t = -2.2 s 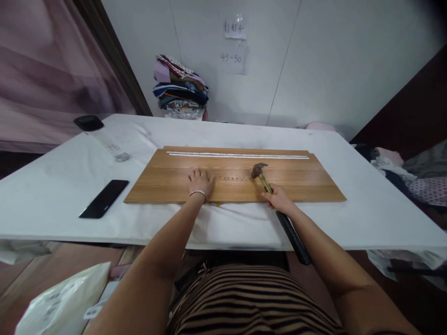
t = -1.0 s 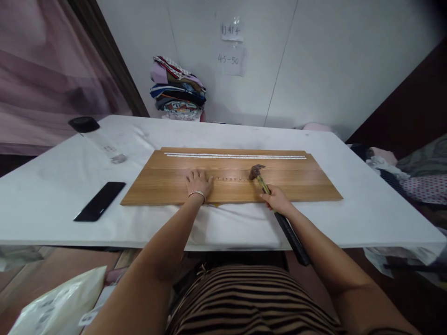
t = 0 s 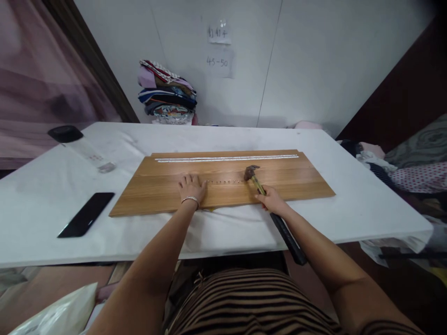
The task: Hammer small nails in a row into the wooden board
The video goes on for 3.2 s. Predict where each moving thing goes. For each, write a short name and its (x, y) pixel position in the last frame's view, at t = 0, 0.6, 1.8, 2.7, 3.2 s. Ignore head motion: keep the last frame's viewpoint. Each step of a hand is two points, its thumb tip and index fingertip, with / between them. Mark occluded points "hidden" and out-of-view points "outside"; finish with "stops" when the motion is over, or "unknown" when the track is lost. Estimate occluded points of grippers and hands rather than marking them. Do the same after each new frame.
right hand: (254, 197)/(259, 195) (254, 196)/(258, 195) (250, 197)/(251, 195) stops

